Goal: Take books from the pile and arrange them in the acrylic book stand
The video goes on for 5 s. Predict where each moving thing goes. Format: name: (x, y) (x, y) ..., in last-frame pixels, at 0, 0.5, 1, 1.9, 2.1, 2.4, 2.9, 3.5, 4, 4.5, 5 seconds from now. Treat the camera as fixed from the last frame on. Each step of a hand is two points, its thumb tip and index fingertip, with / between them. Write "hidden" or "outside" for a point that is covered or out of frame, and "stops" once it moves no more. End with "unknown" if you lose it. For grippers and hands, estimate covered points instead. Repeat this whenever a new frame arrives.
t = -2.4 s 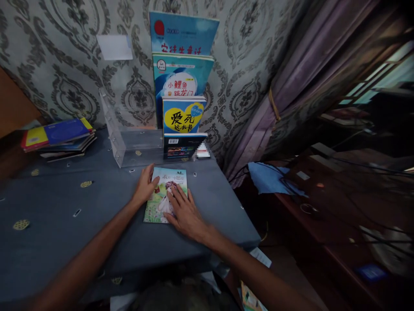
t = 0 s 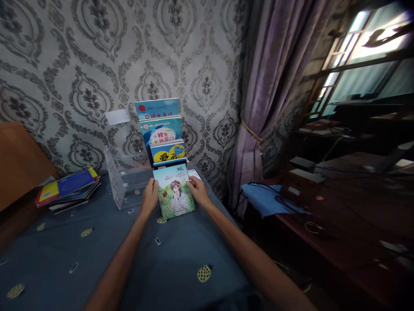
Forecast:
green book with illustrated girl on cover: (174, 191) (172, 178) (173, 166) (173, 178) (172, 179) (172, 178) (171, 179) (171, 178) (173, 180) stops
left hand: (158, 181)/(159, 186) (159, 174)/(157, 176) (156, 164)/(157, 163) (156, 171)/(157, 167) (156, 171)/(154, 166) (157, 174)/(157, 174) (156, 175)/(157, 177) (157, 176)/(158, 177) (157, 180)/(158, 178) (159, 189)/(160, 187) (158, 189)/(160, 190)
right hand: (186, 183)/(183, 180) (186, 173)/(182, 170) (186, 161)/(185, 158) (186, 174)/(184, 172) (186, 175)/(184, 170) (186, 176)/(184, 171) (189, 176)/(183, 173) (189, 176)/(183, 173) (189, 177)/(185, 174) (189, 182)/(187, 175) (189, 188)/(188, 179)

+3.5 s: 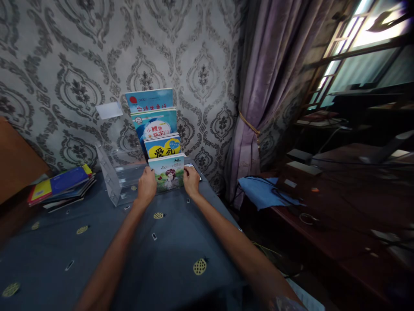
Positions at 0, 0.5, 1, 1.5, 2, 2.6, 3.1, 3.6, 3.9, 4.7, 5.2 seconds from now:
thin blue booklet: (68, 180) (68, 180) (68, 180) (68, 180) (68, 180) (67, 179) (68, 180) (68, 184) (72, 201) (85, 230) (86, 230)
left hand: (152, 172)/(153, 173) (152, 175)/(154, 174) (155, 185)/(156, 182) (154, 185)/(156, 185) (148, 181)/(150, 178) (71, 189)/(68, 181) (60, 191)/(66, 180) (57, 203)/(66, 197) (62, 227)/(75, 218) (78, 222)/(73, 215) (83, 228)/(81, 220)
right hand: (185, 171)/(180, 167) (186, 171)/(181, 169) (186, 176)/(184, 170) (185, 183)/(185, 174) (181, 192)/(183, 181) (177, 194)/(178, 186) (178, 193)/(178, 188) (178, 193)/(177, 188) (178, 194)/(176, 188) (177, 195)/(174, 191) (175, 196)/(171, 193)

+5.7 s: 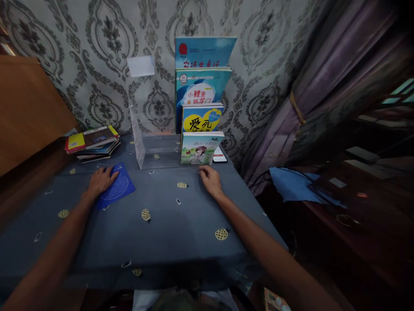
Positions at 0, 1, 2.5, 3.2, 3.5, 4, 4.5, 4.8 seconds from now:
thin blue booklet: (115, 186) (130, 208) (192, 200) (193, 193) stops
left hand: (117, 171)/(112, 167) (135, 190)/(135, 180) (186, 189)/(189, 184) (180, 185)/(178, 178) (181, 185)/(181, 180) (192, 199)/(199, 195) (200, 235)/(211, 232) (196, 219)/(207, 216)
right hand: (201, 172)/(196, 168) (190, 180)/(188, 171) (189, 190)/(183, 180) (193, 187)/(190, 176) (190, 186)/(184, 177) (195, 183)/(185, 176) (193, 186)/(186, 177) (196, 181)/(188, 175)

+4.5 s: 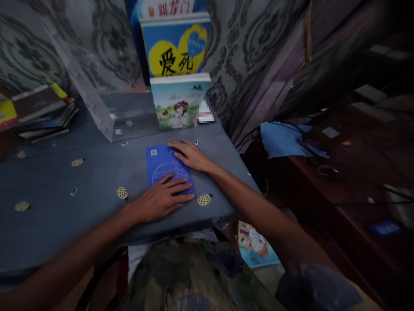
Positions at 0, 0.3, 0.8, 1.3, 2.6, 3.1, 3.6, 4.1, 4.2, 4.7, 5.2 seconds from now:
left hand: (182, 204)/(194, 198) (179, 188)/(190, 183) (183, 195)/(191, 183) (174, 162)/(180, 156) (179, 181)/(194, 184) (158, 154)/(163, 147) (148, 155)/(153, 150) (145, 200)/(156, 193) (144, 203)/(156, 197) (165, 203)/(175, 195) (193, 198)/(197, 188)
right hand: (174, 153)/(165, 145) (176, 148)/(167, 141) (184, 141)/(176, 136) (183, 141)/(175, 137) (183, 142)/(176, 134) (182, 144)/(175, 138) (176, 152)/(171, 143) stops

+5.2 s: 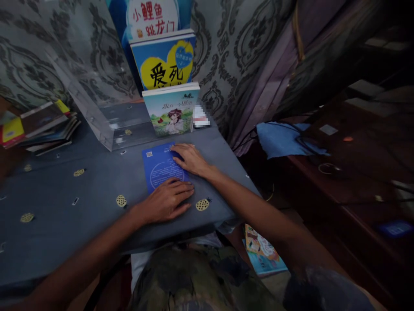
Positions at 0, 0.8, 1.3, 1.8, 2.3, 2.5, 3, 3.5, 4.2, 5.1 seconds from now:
thin blue booklet: (165, 168) (165, 168) (165, 168) (164, 171) (158, 180) (159, 194) (155, 172) (164, 171) stops
left hand: (190, 204)/(195, 194) (183, 197)/(192, 191) (178, 204)/(177, 183) (162, 199)/(177, 185) (150, 202)/(162, 202) (138, 208)/(144, 211) (124, 139)/(129, 131) (146, 163)/(149, 156) (143, 165)/(143, 150) (142, 183)/(147, 170)
right hand: (174, 157)/(168, 150) (163, 160)/(163, 147) (168, 164)/(168, 151) (176, 178)/(172, 165) (182, 203)/(174, 185) (181, 191)/(176, 186) (170, 178)/(177, 181) (178, 171)/(183, 172) (145, 167)/(137, 159) (167, 155)/(162, 147)

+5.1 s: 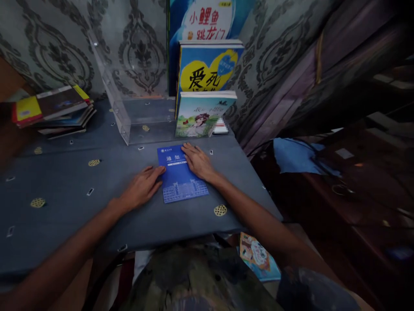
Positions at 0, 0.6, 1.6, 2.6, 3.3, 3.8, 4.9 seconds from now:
left hand: (161, 182)/(167, 170) (165, 195)/(173, 184) (188, 204)/(208, 203) (170, 163)/(170, 154) (170, 163)/(165, 152) (171, 164)/(164, 152) (171, 153)/(165, 150)
right hand: (185, 156)/(179, 148) (188, 153)/(179, 147) (190, 154)/(182, 144) (182, 166)/(180, 155) (176, 165)/(179, 149) (180, 175)/(183, 158) (180, 182)/(182, 162)

